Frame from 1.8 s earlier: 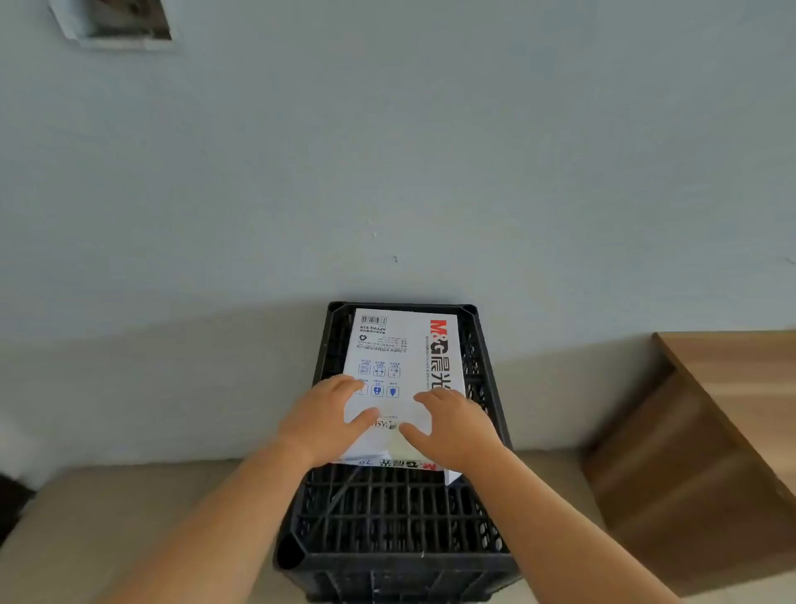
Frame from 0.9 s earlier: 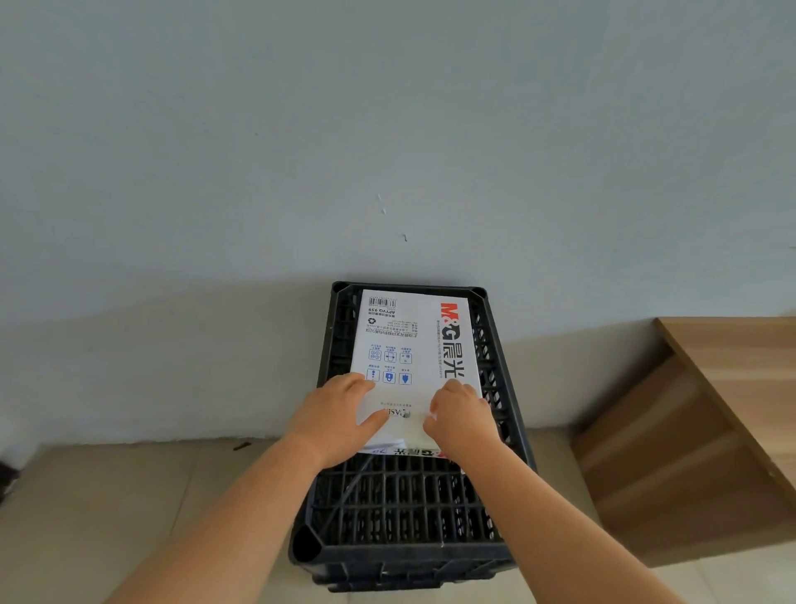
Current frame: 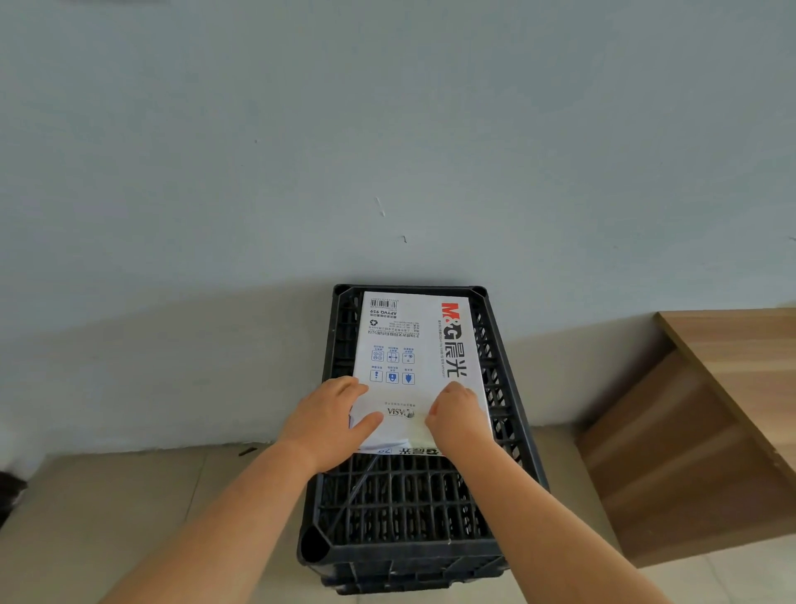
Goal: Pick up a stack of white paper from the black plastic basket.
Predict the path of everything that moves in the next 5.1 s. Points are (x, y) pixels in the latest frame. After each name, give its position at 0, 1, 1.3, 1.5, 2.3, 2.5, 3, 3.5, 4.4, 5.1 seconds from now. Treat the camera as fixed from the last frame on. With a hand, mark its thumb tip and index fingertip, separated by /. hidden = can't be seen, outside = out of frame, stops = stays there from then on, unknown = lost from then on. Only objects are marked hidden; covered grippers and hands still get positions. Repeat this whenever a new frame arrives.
left hand: (380, 410)/(367, 378) (417, 432)/(408, 392) (427, 448)/(419, 398) (429, 450)/(420, 398) (428, 463)/(427, 413) (424, 471)/(422, 424) (435, 464)/(426, 430) (447, 426)/(430, 413) (407, 468)/(403, 448) (384, 431)/(387, 421)
right hand: (438, 414)/(437, 409) (431, 511)/(437, 513) (454, 461)/(459, 441) (462, 467)/(463, 428) (497, 473)/(494, 430) (495, 467)/(495, 428) (487, 469)/(494, 427) (442, 428)/(441, 418) (447, 405)/(448, 398) (447, 412)/(450, 405)

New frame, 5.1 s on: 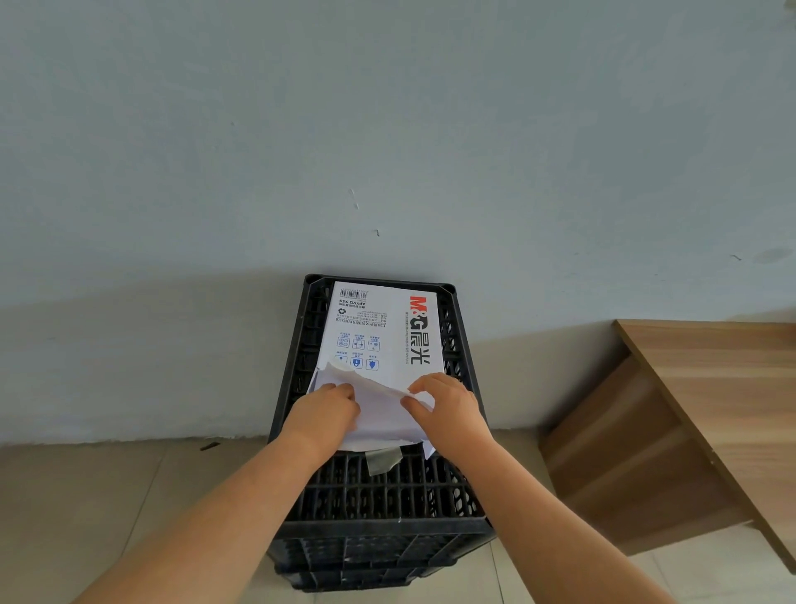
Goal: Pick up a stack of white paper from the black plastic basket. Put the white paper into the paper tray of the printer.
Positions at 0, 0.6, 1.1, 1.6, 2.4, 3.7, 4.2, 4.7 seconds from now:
M&G paper ream package: (382, 357) (382, 357) (383, 363) (381, 371) stops
stack of white paper: (377, 426) (379, 428) (369, 437) (373, 460) (375, 504) outside outside outside
left hand: (345, 414)/(349, 405) (329, 417)/(350, 408) (311, 476)/(335, 449) (316, 504)/(335, 481) (312, 499)/(315, 474) outside outside outside
right hand: (405, 394)/(409, 389) (404, 393)/(408, 386) (403, 418)/(404, 399) (426, 441)/(434, 424) (444, 537)/(458, 494) outside outside outside

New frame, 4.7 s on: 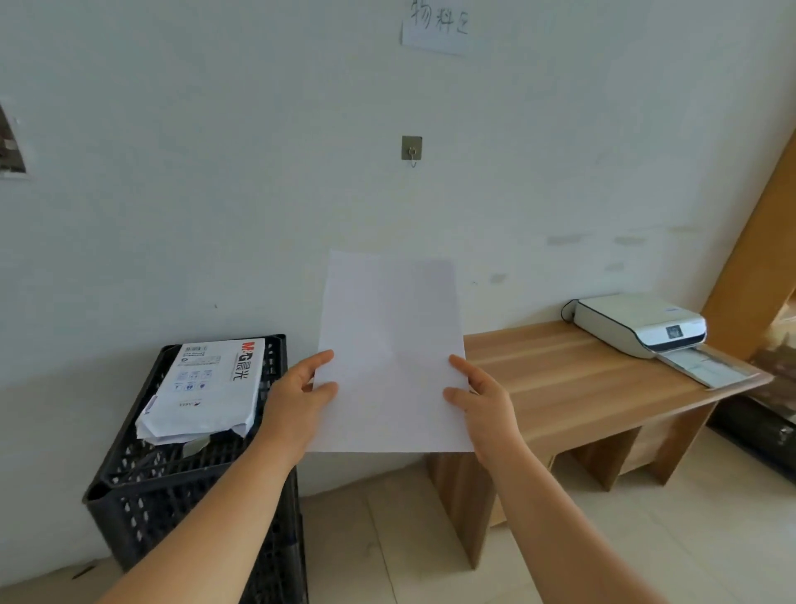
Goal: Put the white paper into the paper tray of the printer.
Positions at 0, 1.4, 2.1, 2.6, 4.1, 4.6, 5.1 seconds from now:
stack of white paper: (392, 354) (769, 313) outside outside (753, 338) (745, 355) (744, 370)
left hand: (334, 382)/(333, 347) (718, 321)/(718, 303) (760, 306)/(761, 290) (772, 293)/(775, 278) (749, 343)/(732, 338) (747, 361)/(730, 358) (749, 381)/(733, 378)
right hand: (446, 393)/(450, 358) outside outside outside (772, 338)/(758, 333) (766, 357)/(754, 355) (771, 376)/(761, 373)

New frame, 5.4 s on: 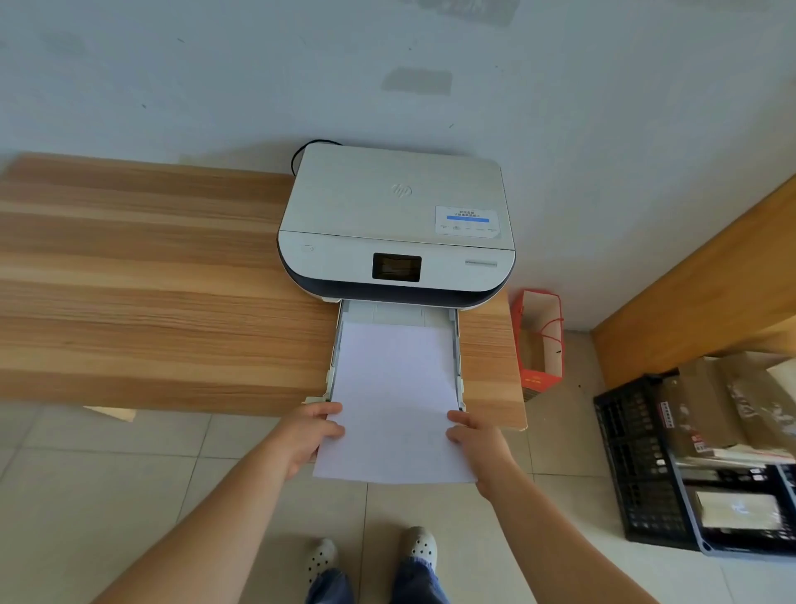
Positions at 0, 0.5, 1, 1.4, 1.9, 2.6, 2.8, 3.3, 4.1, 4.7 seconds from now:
stack of white paper: (396, 401) (395, 368) (395, 352) stops
left hand: (340, 435)/(342, 412) (341, 390)/(343, 369) (342, 354)/(346, 334) (344, 342)/(345, 327) (367, 376)/(378, 347) (371, 397)/(390, 352) (372, 399)/(387, 357) (372, 399)/(388, 356) (373, 398)/(388, 355) (345, 343)/(329, 350)
right hand: (450, 435)/(445, 417) (447, 394)/(442, 377) (445, 356)/(438, 346) (448, 344)/(444, 336) (414, 382)/(410, 348) (413, 404)/(406, 357) (412, 404)/(406, 359) (413, 406)/(410, 354) (413, 404)/(409, 352) (462, 342)/(464, 351)

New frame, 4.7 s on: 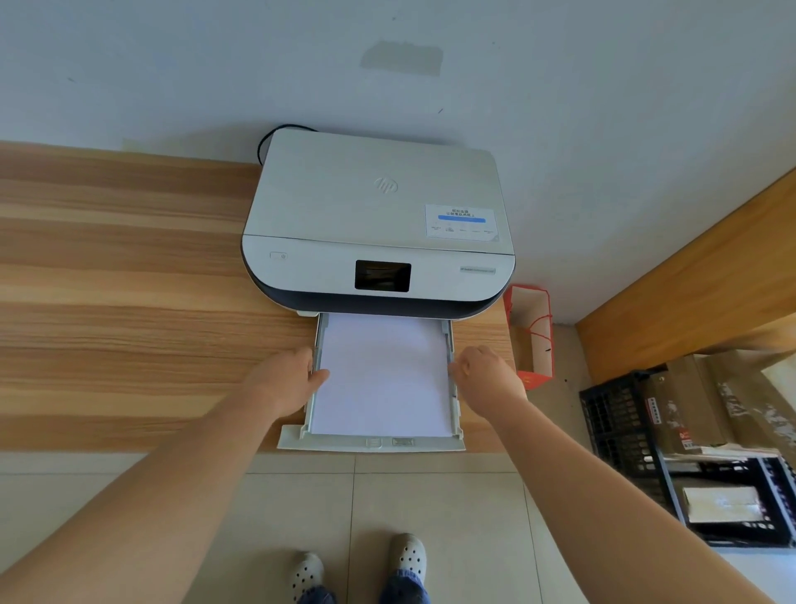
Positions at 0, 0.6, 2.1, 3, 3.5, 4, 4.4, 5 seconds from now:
left hand: (325, 367)/(307, 375) (318, 353)/(311, 371) (314, 352)/(314, 362) (320, 350)/(318, 362) (319, 349)/(316, 360) (330, 348)/(318, 355) (328, 347)/(318, 352) (364, 398)/(356, 380)
right hand: (459, 361)/(460, 369) (456, 362)/(457, 376) (453, 361)/(452, 369) (451, 362)/(450, 370) (452, 363)/(454, 371) (446, 356)/(451, 369) (443, 355)/(450, 367) (415, 391)/(427, 379)

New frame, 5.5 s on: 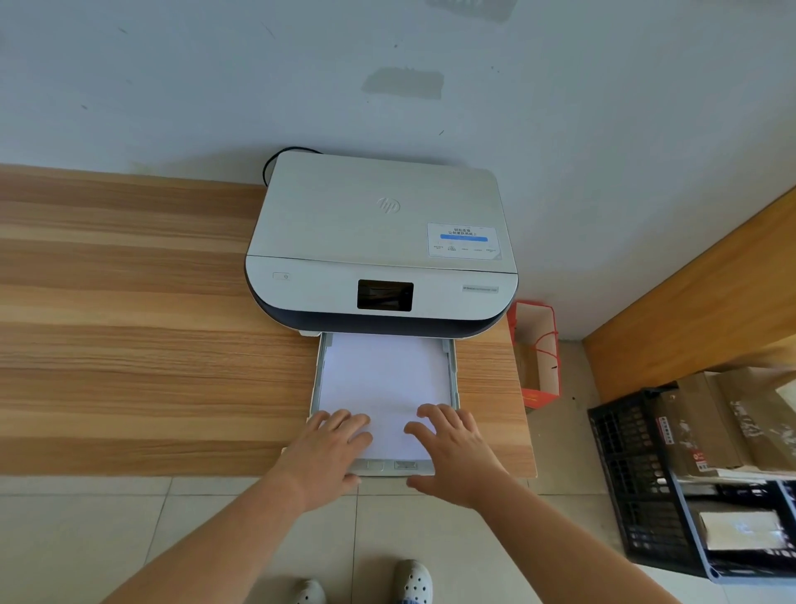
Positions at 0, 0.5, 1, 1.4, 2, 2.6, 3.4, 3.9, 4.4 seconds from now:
stack of white paper: (384, 394) (385, 392) (384, 385) (383, 378) (380, 367) (382, 356) (383, 348) (383, 343) hidden
printer paper tray: (384, 403) (385, 397) (384, 390) (383, 384) (380, 373) (382, 362) (383, 352) (383, 348) (382, 342)
left hand: (353, 491)/(359, 453) (345, 476)/(346, 420) (332, 458)/(327, 392) (331, 438)/(320, 372) (338, 406)/(327, 337) (339, 382)/(338, 312) (337, 360)/(340, 298) (332, 350)/(341, 298) (336, 337)/(342, 296)
right hand: (406, 479)/(407, 428) (406, 458)/(406, 408) (416, 443)/(415, 385) (414, 426)/(419, 368) (416, 397)/(423, 336) (420, 378)/(426, 313) (421, 359)/(427, 301) (424, 352)/(427, 303) (426, 343)/(427, 304)

